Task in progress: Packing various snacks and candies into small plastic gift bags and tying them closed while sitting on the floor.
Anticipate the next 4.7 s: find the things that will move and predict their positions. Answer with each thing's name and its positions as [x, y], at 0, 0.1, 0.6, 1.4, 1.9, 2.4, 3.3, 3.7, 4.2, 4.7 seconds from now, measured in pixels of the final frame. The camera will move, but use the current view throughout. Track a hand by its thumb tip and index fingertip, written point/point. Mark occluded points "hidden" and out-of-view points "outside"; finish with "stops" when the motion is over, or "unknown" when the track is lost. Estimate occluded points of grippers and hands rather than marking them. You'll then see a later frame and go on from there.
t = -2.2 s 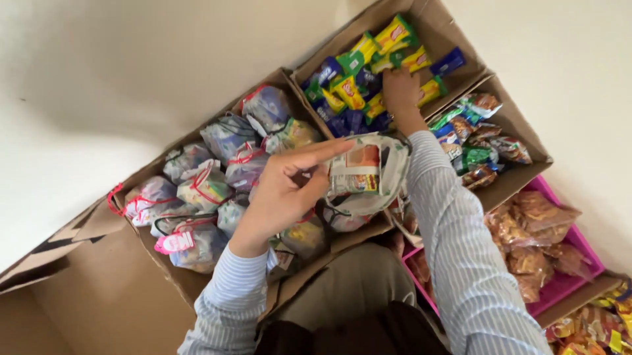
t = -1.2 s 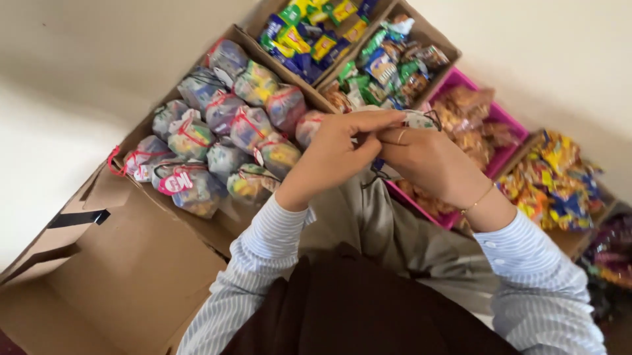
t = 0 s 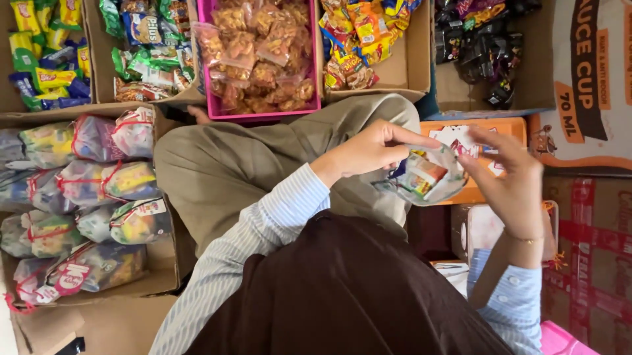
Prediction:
snack-filled gift bag with black drawstring: [427, 175] [423, 174] [408, 172] [406, 153] [400, 161] [416, 153] [425, 150] [426, 164] [440, 150] [410, 135]
small dark blue candy packet: [398, 170] [396, 170] [386, 162] [389, 145] hidden hidden hidden hidden hidden hidden
left hand: [401, 155]/[434, 150] [397, 156]/[431, 152] [388, 151]/[420, 147] [387, 182]/[391, 118] [353, 160]/[360, 128] [306, 154]/[317, 144] [420, 161]/[417, 104] [444, 168]/[443, 159] [452, 159]/[446, 155] [461, 162]/[438, 157]
right hand: [463, 161]/[473, 132] [457, 157]/[456, 150] [469, 159]/[450, 163] [451, 180]/[455, 173] [488, 173]/[493, 162] [558, 156]/[560, 153] [530, 149]/[535, 141] [512, 153]/[513, 147] [508, 155]/[511, 155] [504, 156]/[510, 158]

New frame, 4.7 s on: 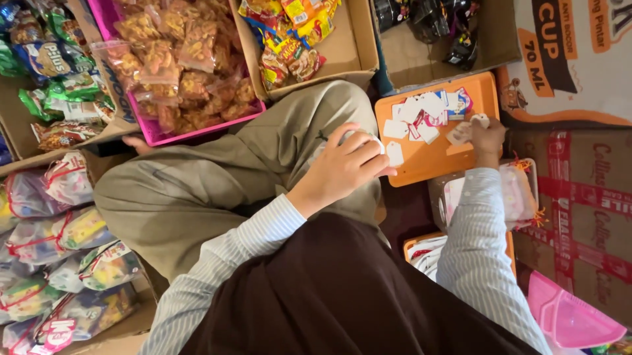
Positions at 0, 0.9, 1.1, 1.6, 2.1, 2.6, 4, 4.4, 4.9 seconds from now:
snack-filled gift bag with black drawstring: [346, 143] hidden hidden hidden hidden hidden [360, 172] [348, 182] [360, 172]
white paper gift tag: [480, 121] [406, 156] [403, 171] [388, 173] [387, 173] [386, 173] [366, 145] hidden hidden
left hand: [402, 164]/[380, 161] [395, 152]/[388, 160] [394, 154]/[396, 162] [391, 152]/[402, 149] [395, 152]/[403, 149] [397, 158]/[399, 153] [356, 165]/[353, 165] [384, 160]/[368, 153] [375, 162]/[368, 142]
right hand: [474, 118]/[481, 119] [426, 146]/[434, 142] [420, 145]/[422, 143] [414, 150]/[407, 140] [413, 157]/[404, 142] [402, 156]/[407, 151] [411, 134]/[401, 113] [379, 166]/[370, 171] [385, 144]/[373, 145]

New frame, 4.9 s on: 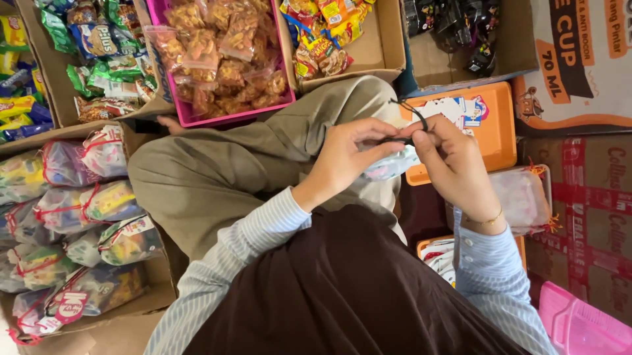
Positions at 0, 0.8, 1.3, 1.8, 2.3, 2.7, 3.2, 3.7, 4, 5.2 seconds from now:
snack-filled gift bag with black drawstring: [390, 162] [398, 161] [393, 161] [397, 147] [399, 148] [394, 140] [393, 148] [320, 155] [241, 179] [132, 295]
white paper gift tag: hidden hidden hidden [418, 106] [412, 116] [404, 105] [367, 136] [331, 166] [247, 192] [138, 306]
left hand: [406, 152]/[400, 134] [397, 143]/[406, 144] [390, 137]/[401, 134] [362, 130]/[373, 123] [325, 134]/[336, 127] [347, 147]/[354, 131] [384, 173]/[383, 120] [325, 165]/[300, 127] [231, 195]/[207, 164] [124, 310]/[114, 289]
right hand: [418, 135]/[405, 136] [418, 117]/[432, 110] [407, 146]/[407, 145] [497, 111]/[460, 126] [502, 122]/[478, 139] [470, 124]/[441, 146] [389, 184]/[408, 137] [331, 171]/[342, 163] [312, 188]/[327, 161] [313, 155]/[313, 138]

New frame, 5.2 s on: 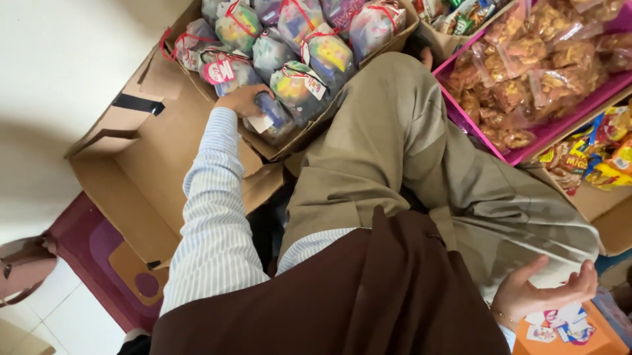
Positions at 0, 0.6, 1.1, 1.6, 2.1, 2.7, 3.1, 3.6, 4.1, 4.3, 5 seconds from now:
white paper gift tag: [260, 122] [267, 131] [273, 139] [271, 125] stops
left hand: [259, 117]/[271, 99] [276, 139]/[264, 102] [274, 142]/[263, 101] [384, 133]/[385, 128] [440, 147]/[440, 148] [454, 154]/[451, 151] [452, 158]/[449, 155] outside/[624, 354] outside/[624, 324] outside/[628, 301] outside
right hand: [547, 256]/[589, 262] [541, 236]/[574, 233] [532, 233]/[564, 229] [540, 253]/[576, 251] [521, 277]/[540, 272] outside outside outside [580, 312]/[582, 314] [622, 331]/[611, 337] outside

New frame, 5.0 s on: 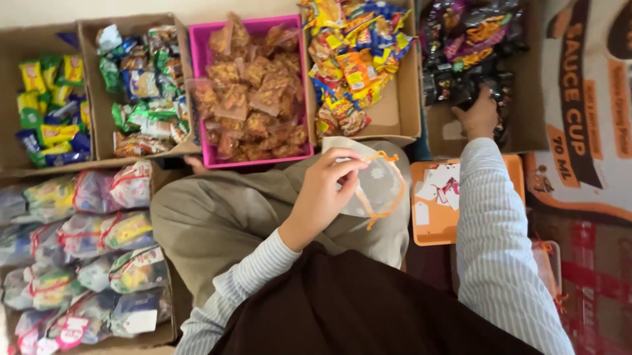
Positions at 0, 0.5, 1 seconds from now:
translucent gift bag with orange drawstring: [367, 176] [372, 170] [295, 161]
black snack packet: [471, 87] [459, 183] [366, 219]
left hand: [354, 170]/[368, 167] [365, 170]/[379, 160] [354, 187]/[368, 179]
right hand: [456, 109]/[483, 86] [447, 202]/[481, 191] [357, 230]/[375, 212]

